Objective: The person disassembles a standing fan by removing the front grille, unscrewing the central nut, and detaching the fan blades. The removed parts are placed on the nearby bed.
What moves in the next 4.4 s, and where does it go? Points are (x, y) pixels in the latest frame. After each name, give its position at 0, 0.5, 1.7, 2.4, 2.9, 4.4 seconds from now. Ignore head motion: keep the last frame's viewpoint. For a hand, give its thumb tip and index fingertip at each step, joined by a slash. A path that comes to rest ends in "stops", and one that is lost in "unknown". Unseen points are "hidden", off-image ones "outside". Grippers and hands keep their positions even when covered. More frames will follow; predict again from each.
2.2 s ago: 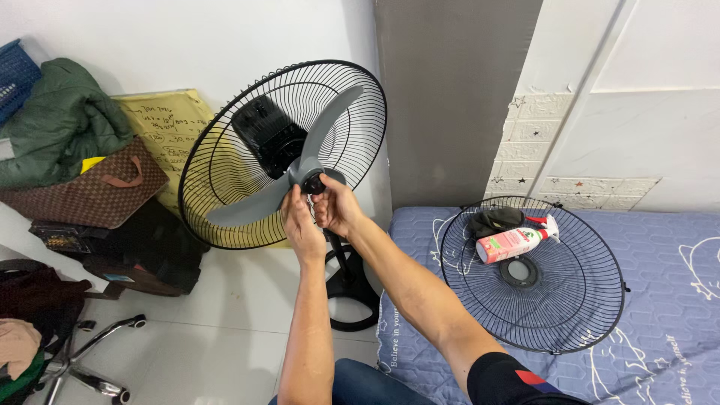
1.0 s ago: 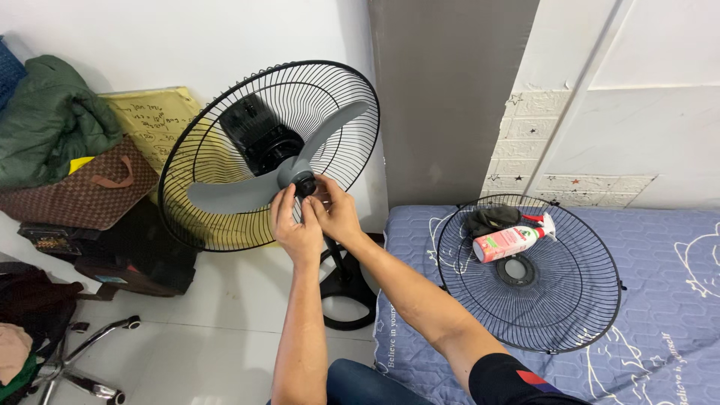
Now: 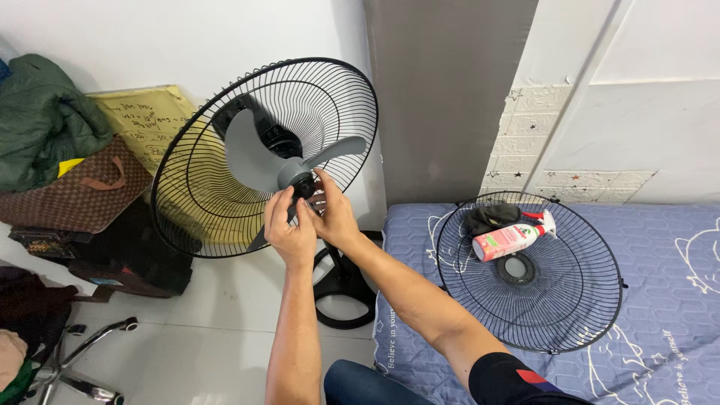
black blade cap nut: (304, 185) (305, 188) (445, 267) (449, 282) (433, 312) hidden
gray three-blade fan propeller: (292, 173) (293, 174) (269, 191) (269, 191) (269, 191) (292, 181)
black standing fan with rear grille: (272, 142) (275, 145) (261, 157) stops
left hand: (300, 201)/(290, 188) (293, 201)/(289, 189) (438, 270)/(437, 256) (443, 282)/(440, 272) (436, 306)/(430, 297) (300, 193)/(285, 184)
right hand: (301, 204)/(315, 171) (297, 194)/(319, 197) (453, 255)/(447, 267) (472, 264)/(488, 258) (422, 278)/(428, 269) (304, 197)/(303, 172)

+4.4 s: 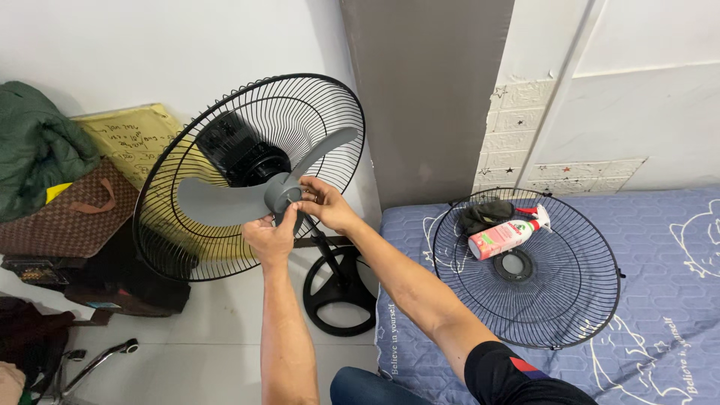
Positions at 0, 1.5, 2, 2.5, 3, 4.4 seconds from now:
gray three-blade fan propeller: (283, 192) (277, 195) (281, 200) (303, 219) (390, 269) (550, 305)
left hand: (292, 203)/(277, 195) (292, 204)/(267, 193) (295, 209)/(276, 199) (313, 234)/(277, 185) (377, 280)/(369, 262) (426, 279)/(415, 245)
right hand: (298, 207)/(295, 182) (303, 195)/(276, 168) (303, 194)/(277, 177) (321, 209)/(295, 197) (407, 274)/(395, 249) (520, 300)/(531, 287)

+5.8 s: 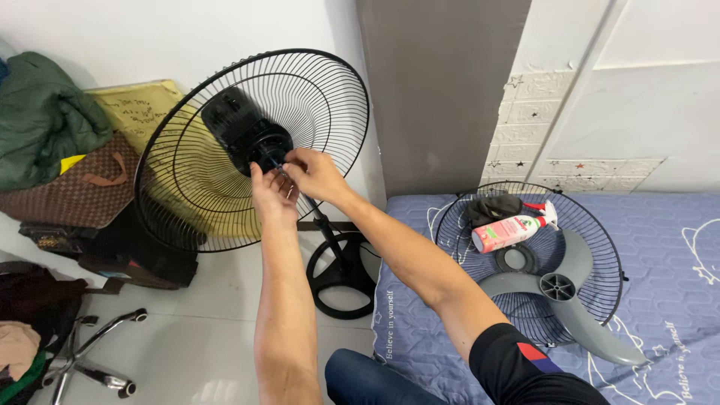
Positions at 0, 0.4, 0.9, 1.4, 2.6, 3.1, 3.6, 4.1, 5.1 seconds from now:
left hand: (250, 165)/(279, 167) (259, 173)/(278, 167) (263, 170)/(283, 159) (264, 169)/(282, 159) (260, 142)/(270, 162) (261, 145)/(270, 158) (259, 147)/(280, 156) (255, 151)/(288, 149) (262, 146)/(286, 152)
right hand: (288, 166)/(288, 160) (282, 176)/(284, 169) (286, 173)/(286, 174) (286, 172)/(287, 173) (281, 176)/(281, 192) (284, 176)/(284, 189) (289, 176)/(288, 184) stops

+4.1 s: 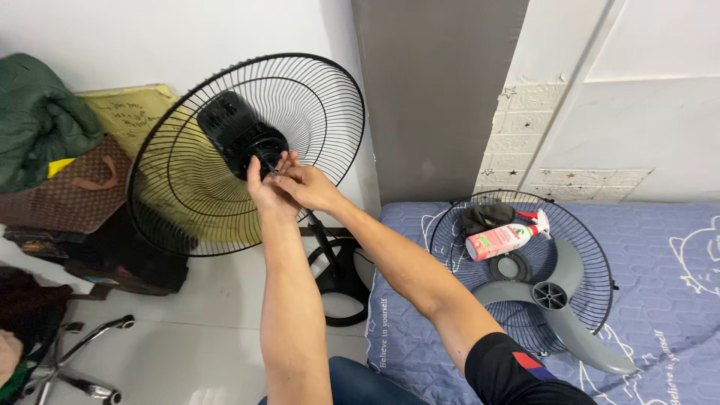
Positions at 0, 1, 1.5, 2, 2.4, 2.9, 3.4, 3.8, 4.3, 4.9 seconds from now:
left hand: (250, 157)/(284, 154) (258, 151)/(282, 157) (269, 144)/(277, 154) (265, 146)/(279, 162) (249, 159)/(279, 168) (249, 160)/(278, 167) (248, 160)/(279, 168) (247, 158)/(278, 161) (261, 137)/(277, 161) (265, 133)/(275, 155)
right hand: (279, 180)/(282, 187) (284, 181)/(287, 188) (284, 181)/(282, 185) (283, 180)/(283, 186) (285, 177)/(285, 185) (283, 177)/(283, 184) (281, 177)/(282, 184) (281, 177)/(283, 187) (298, 166)/(286, 178) (294, 156)/(290, 181)

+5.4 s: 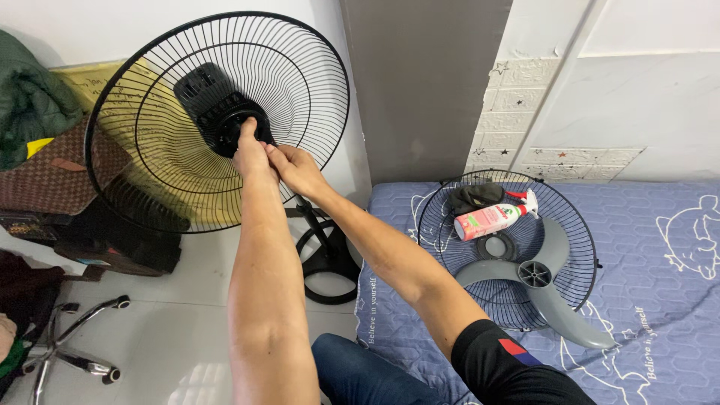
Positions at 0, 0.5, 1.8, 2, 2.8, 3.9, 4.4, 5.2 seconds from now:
black standing fan with rear grille: (226, 115) (228, 119) (234, 118) (235, 117) (226, 119) (226, 116) (248, 126) (233, 122)
black grille locking ring: (246, 127) (246, 137) (252, 134) (252, 133) (244, 136) (248, 132) (270, 141) (255, 141)
left hand: (248, 118)/(260, 139) (222, 144)/(258, 150) (234, 142)/(262, 150) (233, 142)/(263, 151) (222, 148)/(265, 149) (233, 139)/(270, 144) (267, 171)/(278, 165) (250, 157)/(247, 137)
right hand: (270, 148)/(274, 167) (257, 162)/(262, 174) (262, 157)/(267, 176) (263, 158)/(266, 175) (284, 135)/(286, 164) (267, 121)/(267, 140) (290, 125)/(291, 146) (276, 156)/(276, 139)

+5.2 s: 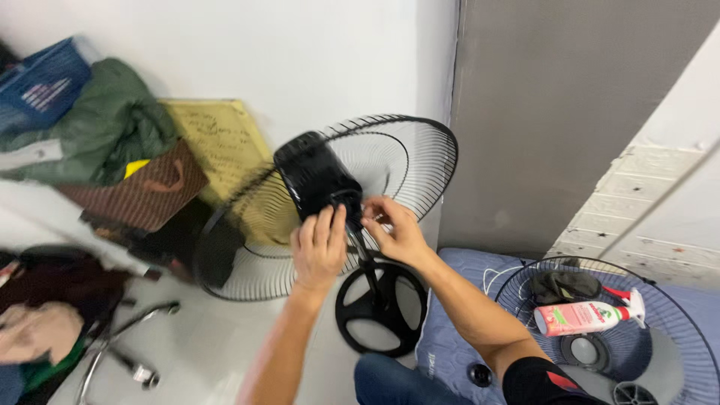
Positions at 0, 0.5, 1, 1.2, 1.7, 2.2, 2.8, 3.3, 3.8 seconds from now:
black standing fan with rear grille: (324, 189) (314, 170) (311, 175) (315, 175) (322, 182) (313, 185) stops
black grille locking ring: (345, 208) (330, 189) (329, 192) (332, 193) (340, 200) (330, 203) stops
left hand: (341, 225)/(340, 207) (347, 198)/(337, 184) (346, 200)/(340, 187) (349, 200)/(341, 188) (329, 240)/(322, 231) (310, 213)/(341, 200) (310, 219)/(335, 194) (306, 215)/(336, 199) (307, 214)/(344, 211)
right hand: (364, 221)/(365, 204) (344, 214)/(335, 213) (339, 227)/(329, 221) (344, 223)/(334, 222) (355, 204)/(359, 197) (337, 196)/(353, 207) (341, 232)/(349, 225) (345, 230)/(353, 230) (337, 197)/(348, 217)

